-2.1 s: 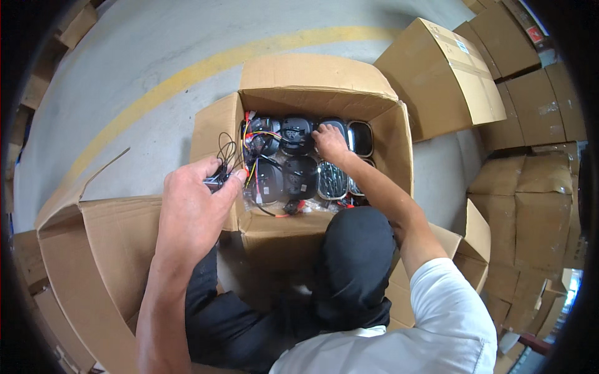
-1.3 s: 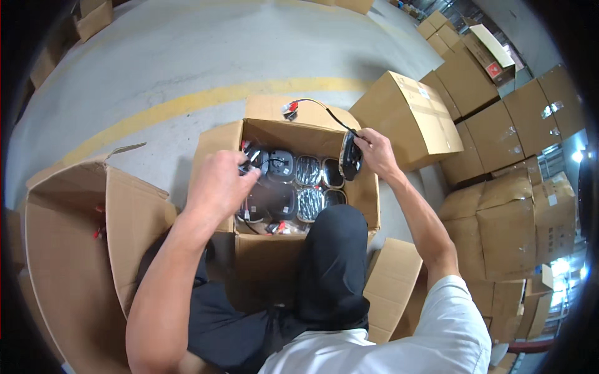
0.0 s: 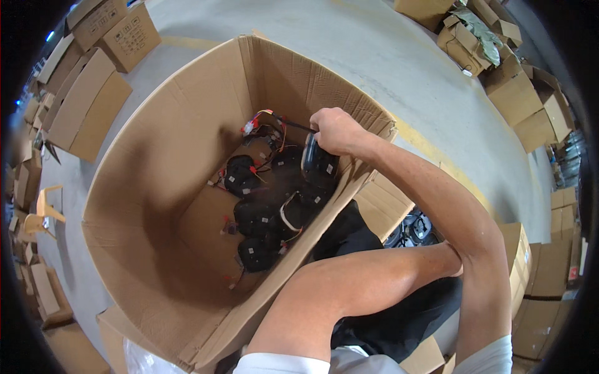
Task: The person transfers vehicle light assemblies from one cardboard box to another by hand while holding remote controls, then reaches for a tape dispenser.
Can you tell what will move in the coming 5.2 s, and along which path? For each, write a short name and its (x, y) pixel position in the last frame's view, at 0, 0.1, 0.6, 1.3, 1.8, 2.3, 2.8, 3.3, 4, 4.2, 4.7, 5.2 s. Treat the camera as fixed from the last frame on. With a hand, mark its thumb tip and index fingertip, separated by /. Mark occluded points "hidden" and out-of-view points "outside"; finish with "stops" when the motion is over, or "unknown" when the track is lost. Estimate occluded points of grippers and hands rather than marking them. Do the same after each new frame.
black vehicle light with wires: (319, 161) (318, 159) (308, 169) stops
black vehicle light with wires: (407, 248) (407, 248) (407, 248) (407, 248) (403, 246) (410, 251) (456, 262) (487, 229) (427, 180) (429, 173) (282, 161) (252, 179)
left hand: (450, 240)/(458, 230) (453, 241)/(460, 230) (466, 247)/(474, 233) (455, 224)/(450, 215) (453, 223)/(448, 216) (451, 216)/(445, 208) (448, 226)/(444, 219) (444, 235)/(441, 228) (432, 231)/(431, 230) (444, 234)/(445, 233) (440, 230)/(443, 227) (448, 217)/(453, 206)
right hand: (319, 136)/(317, 132) (322, 136)/(319, 132) (328, 136)/(324, 133) (474, 244)/(470, 246) (411, 247)/(414, 245) (426, 247)/(425, 249) (470, 254)/(470, 253) (512, 216)/(508, 214) (531, 143)/(509, 133) (533, 105)/(516, 102) outside/(263, 10) (272, 170)/(268, 163)

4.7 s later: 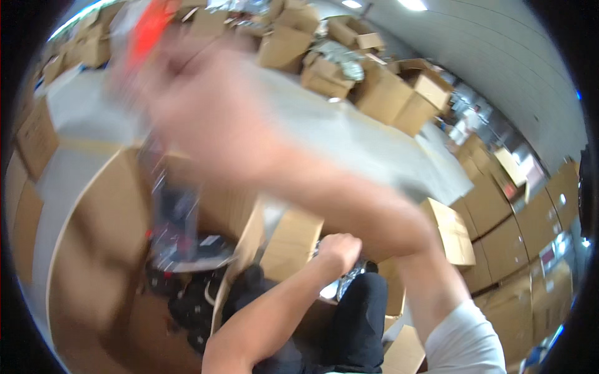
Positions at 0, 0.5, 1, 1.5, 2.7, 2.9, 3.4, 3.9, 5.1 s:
bunch of black remote controls: hidden hidden (345, 228) (352, 235) hidden hidden hidden hidden (338, 213)
black vehicle light with wires: (195, 254) (173, 271) hidden hidden (149, 299) (149, 299) (149, 299) hidden hidden
black vehicle light with wires: (343, 249) (343, 249) (343, 249) (344, 250) (356, 200) (197, 207) (168, 257) (139, 299) hidden
left hand: (358, 250)/(360, 246) (359, 237)/(360, 226) (347, 233)/(340, 229) (354, 237)/(347, 234) (364, 247)/(365, 247) (371, 243)/(372, 238) (310, 251)/(299, 252) (263, 231)/(254, 229) (341, 216)/(333, 214)
right hand: (130, 114)/(143, 120) (188, 261)/(182, 255) (353, 224)/(349, 223) (329, 258)/(328, 256) (422, 146)/(409, 148) (328, 114)/(310, 119) (139, 197)/(143, 208) (157, 244)/(157, 249) (317, 237)/(318, 230)

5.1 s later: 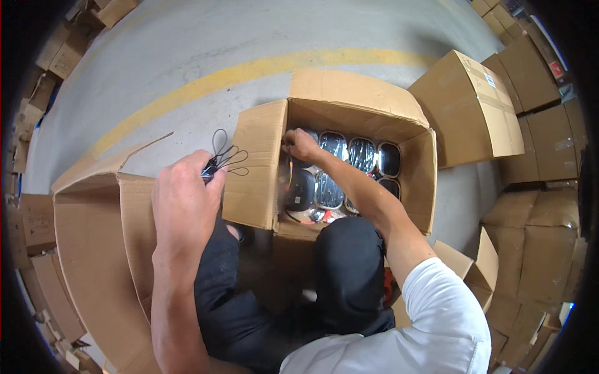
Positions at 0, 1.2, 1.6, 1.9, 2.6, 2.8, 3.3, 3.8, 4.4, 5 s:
bunch of black remote controls: (211, 168) hidden (232, 177) (199, 166) (141, 148) (153, 120) (180, 105) (157, 122) stops
black vehicle light with wires: (288, 159) (350, 64) (35, 231) (59, 296) hidden hidden hidden hidden hidden hidden
left hand: (217, 170)/(204, 174) (257, 183)/(246, 177) (231, 182)/(225, 178) (143, 180)/(163, 160) (107, 138)/(133, 126) (122, 113)/(151, 88) (141, 108)/(180, 83) (130, 119)/(167, 98) (128, 115)/(161, 98) (124, 115)/(158, 99)
right hand: (285, 148)/(286, 137) outside unknown

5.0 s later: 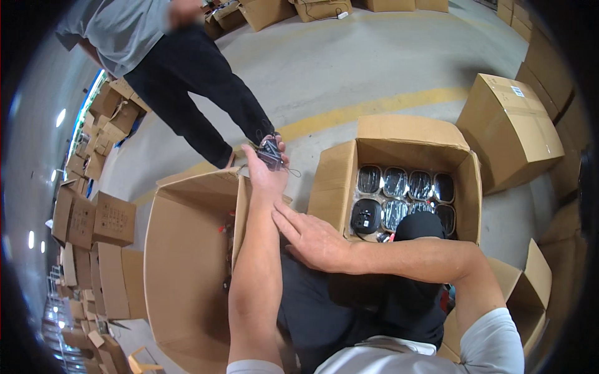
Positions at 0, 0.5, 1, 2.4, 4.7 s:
bunch of black remote controls: (270, 152) (274, 153) (264, 155) (264, 161) (257, 221)
black vehicle light with wires: (366, 216) (366, 216) (366, 216) (366, 216) (436, 215)
left hand: (244, 146)/(269, 137) (245, 144)/(272, 138) (245, 142)/(267, 140) (254, 142)/(267, 145) (245, 203)/(262, 204)
right hand: (297, 244)/(279, 211) (297, 249)/(279, 214) (293, 242)/(278, 214) (343, 182)/(343, 179) (443, 220)/(440, 219)

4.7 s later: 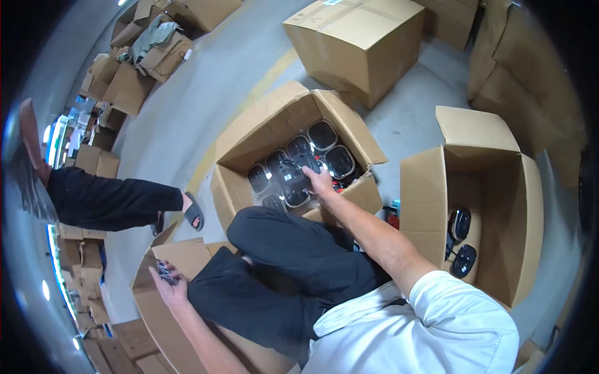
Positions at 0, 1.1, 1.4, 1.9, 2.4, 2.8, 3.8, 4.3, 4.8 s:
bunch of black remote controls: (167, 273) (170, 276) (170, 274) (181, 257) (186, 237) (172, 218) (184, 235) (181, 236) (184, 230)
black vehicle light with wires: (305, 168) (283, 176) (284, 174) (293, 166) (281, 185) (272, 170) (226, 160) (204, 171) (118, 221)
left hand: (152, 267)/(161, 261) (154, 270)/(162, 264) (155, 270)/(163, 265) (163, 258)/(170, 252) (166, 232)/(176, 227) (154, 212)/(164, 210) (168, 228)/(179, 225) (163, 236)/(174, 225) (166, 223)/(177, 222)
right hand: (303, 170)/(310, 169) (296, 171)/(296, 168) (301, 168)/(300, 168) (305, 164)/(297, 165) (287, 182)/(284, 185) (287, 168)/(287, 164) (252, 155)/(240, 150) (227, 157)/(216, 156) (120, 205)/(117, 204)

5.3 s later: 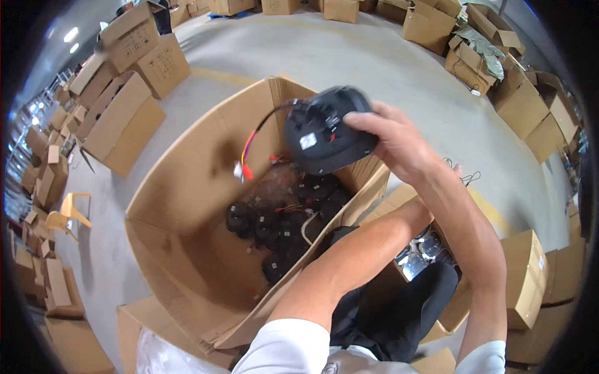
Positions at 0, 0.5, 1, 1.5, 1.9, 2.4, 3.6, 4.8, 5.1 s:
bunch of black remote controls: (453, 193) (448, 187) (413, 184) (431, 188) (435, 196) (434, 196) (432, 197) (442, 205) (441, 204)
black vehicle light with wires: (329, 130) (317, 165) hidden hidden hidden hidden hidden hidden hidden
black vehicle light with wires: (440, 295) (440, 295) (440, 295) (440, 295) (440, 295) (440, 295) (440, 295) (471, 278) (515, 251)
left hand: (457, 167)/(465, 188) (447, 168)/(450, 184) (424, 165)/(424, 179) (442, 168)/(439, 179) (445, 179)/(441, 189) (443, 177)/(441, 190) (443, 174)/(440, 188) (456, 186)/(451, 198) (456, 183)/(450, 197)
right hand: (348, 116)/(340, 113) (310, 162)/(316, 158) (355, 165)/(361, 152) (447, 276)/(446, 275) (412, 274)/(411, 272) (407, 302)/(411, 305) (413, 266)/(422, 261) (481, 277)/(479, 274) (526, 252)/(523, 251)

